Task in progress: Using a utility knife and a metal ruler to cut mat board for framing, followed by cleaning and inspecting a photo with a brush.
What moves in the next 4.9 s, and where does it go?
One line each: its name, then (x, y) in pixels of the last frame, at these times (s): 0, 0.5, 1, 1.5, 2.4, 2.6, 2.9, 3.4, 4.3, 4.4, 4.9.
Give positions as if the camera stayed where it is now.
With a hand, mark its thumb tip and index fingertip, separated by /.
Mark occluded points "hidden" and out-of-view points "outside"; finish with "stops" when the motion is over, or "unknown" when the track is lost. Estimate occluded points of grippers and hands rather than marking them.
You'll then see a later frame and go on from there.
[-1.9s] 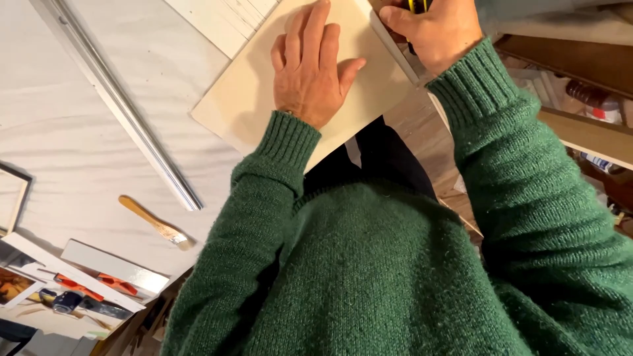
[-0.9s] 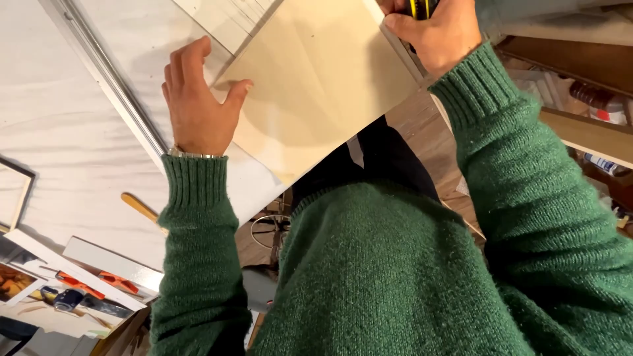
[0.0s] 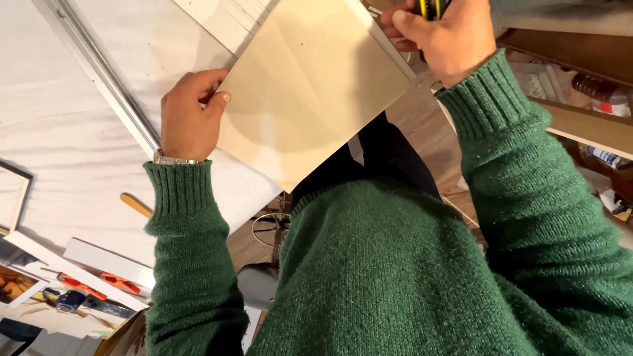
cream mat board: (307, 85) (313, 80) (335, 77) (341, 81) (346, 85) (346, 85) (347, 85) (331, 69) stops
yellow and black utility knife: (431, 10) (464, 34) (470, 55) (463, 64) (462, 71) (462, 71) (463, 72) (471, 73) (482, 93) (458, 103) (402, 139)
long metal ruler: (116, 95) (116, 95) (116, 95) (116, 95) (116, 95) (116, 95) (116, 95) (116, 95) (108, 138) (122, 135) (293, 84)
left hand: (226, 96)/(224, 74) (225, 94)/(225, 67) (225, 96)/(228, 66) (227, 97)/(233, 67) (228, 91)/(236, 63) (227, 91)/(236, 62) (228, 90)/(236, 63) (165, 97)/(140, 71) (58, 115)/(38, 91) (35, 104)/(57, 70) (221, 57)/(244, 55)
right hand: (405, 14)/(404, 10) (427, 58)/(442, 45) (424, 79)/(442, 71) (417, 84)/(436, 75) (417, 89)/(433, 86) (416, 89)/(433, 86) (416, 90)/(433, 86) (427, 92)/(441, 90) (443, 112)/(454, 112) (423, 124)/(432, 121) (386, 181)/(381, 163)

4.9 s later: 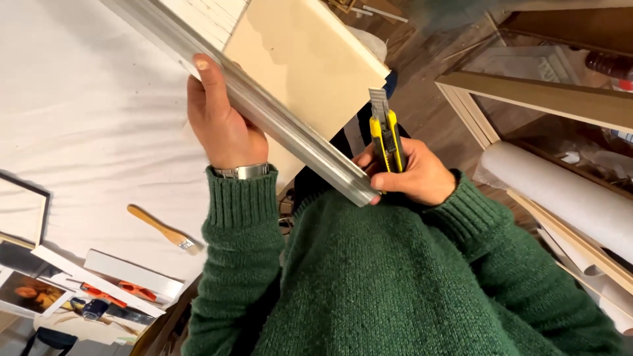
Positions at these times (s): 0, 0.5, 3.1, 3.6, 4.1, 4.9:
yellow and black utility knife: (387, 138) (411, 126) hidden (359, 12) (407, 18) (423, 120)
long metal ruler: (247, 99) (270, 76) (298, 66) (300, 70) (305, 66) (316, 68)
left hand: (198, 69)/(223, 64) (237, 54)/(239, 60) (301, 45)/(259, 17) (299, 47)/(257, 17) (301, 46)/(260, 15) (305, 46)/(265, 12)
right hand: (373, 181)/(367, 164) (390, 160)/(385, 142) unknown

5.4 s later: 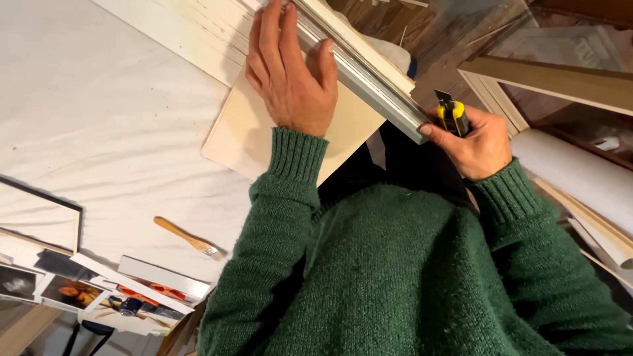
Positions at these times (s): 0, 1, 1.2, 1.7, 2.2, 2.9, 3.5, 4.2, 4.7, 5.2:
yellow and black utility knife: (452, 116) (451, 113) (453, 113) (437, 109) (436, 105) (438, 106) (431, 100) (443, 87) (360, 11) (360, 11)
long metal ruler: (344, 65) (345, 63) (345, 62) (345, 59) (344, 51) (345, 50) (341, 49) (331, 42) (326, 28) (324, 24)
left hand: (328, 39)/(286, 6) (328, 38)/(287, 7) (328, 39)/(287, 7) (334, 41)/(295, 11) (354, 62)/(298, 10) (363, 82)/(302, 5) (364, 78)/(298, 5) (364, 74)/(293, 5) (374, 59)/outside (376, 58)/outside
right hand: (426, 130)/(433, 114) (426, 128)/(433, 112) (427, 128)/(434, 111) (437, 131)/(438, 85) (436, 126)/(439, 78) (439, 126)/(440, 77) (436, 121)/(430, 75) (438, 109)/(439, 59) (372, 39)/outside (374, 38)/outside

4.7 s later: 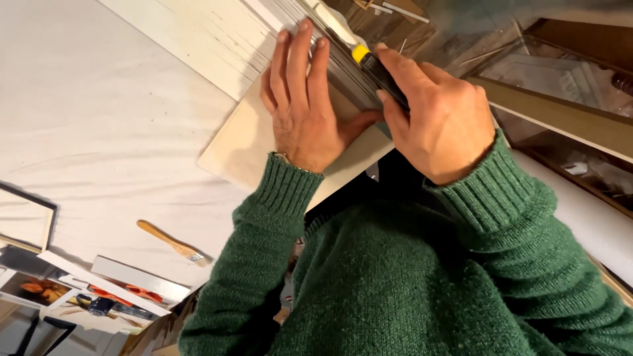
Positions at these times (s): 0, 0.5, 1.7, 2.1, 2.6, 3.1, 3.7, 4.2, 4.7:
yellow and black utility knife: (375, 69) (374, 69) (361, 56) (410, 65) (465, 148) (463, 144) (448, 140) (339, 57) (326, 52)
long metal ruler: (338, 75) (337, 71) (337, 70) (345, 73) (354, 72) (357, 67) (362, 87) (340, 71) (344, 79)
left hand: (382, 106)/(316, 40) (384, 107)/(316, 42) (383, 108)/(313, 37) (380, 109)/(314, 41) (385, 105)/(324, 33) (385, 105)/(324, 32) (393, 110)/(303, 33) (384, 106)/(296, 28) (384, 111)/(299, 27)
right hand: (383, 95)/(383, 40) (385, 94)/(381, 41) (374, 80)/(367, 27) (410, 92)/(415, 37) (467, 170)/(471, 131) (467, 168)/(470, 127) (454, 165)/(455, 125) (347, 71)/(334, 33) (333, 69)/(314, 38)

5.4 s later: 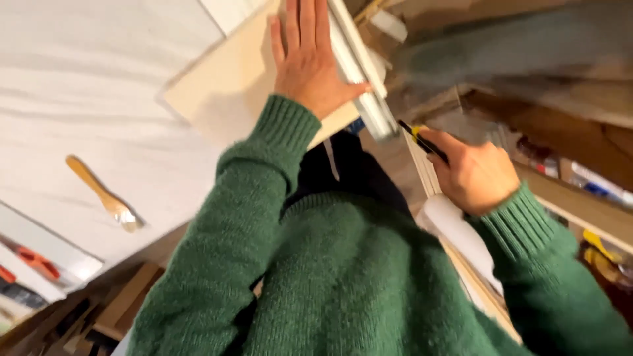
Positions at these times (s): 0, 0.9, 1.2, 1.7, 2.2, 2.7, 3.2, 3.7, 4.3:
yellow and black utility knife: (425, 141) outside (347, 0) (417, 132) outside (348, 1) (406, 117) (413, 115) (396, 42)
right hand: (432, 159)/(424, 130) (355, 12)/outside (360, 20)/outside (428, 144)/(420, 116) (355, 18)/outside (358, 24)/outside (418, 130)/(408, 101) (417, 128)/(411, 101) (397, 64)/(397, 23)

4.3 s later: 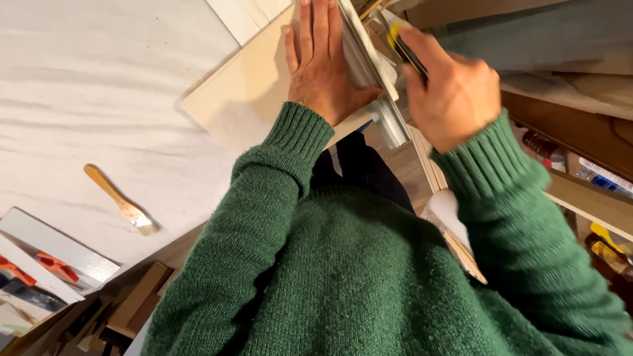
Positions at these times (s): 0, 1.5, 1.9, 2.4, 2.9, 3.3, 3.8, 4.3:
yellow and black utility knife: (405, 49) (397, 81) (406, 96) (428, 93) outside (408, 83) (444, 106) (440, 115)
long metal ruler: (364, 63) (362, 55) (365, 54) (366, 55) (374, 51) (372, 48) (368, 56) (369, 67)
left hand: (382, 96)/(325, 3) (382, 87)/outside (380, 87)/outside (383, 90)/outside (394, 93)/outside (389, 86)/outside (381, 83)/outside (380, 82)/outside
right hand: (406, 70)/(407, 31) (403, 98)/(399, 66) (416, 117)/(408, 84) (433, 111)/(427, 78) (385, 8)/outside (421, 101)/(411, 73) (434, 126)/(451, 102) (410, 142)/(427, 130)

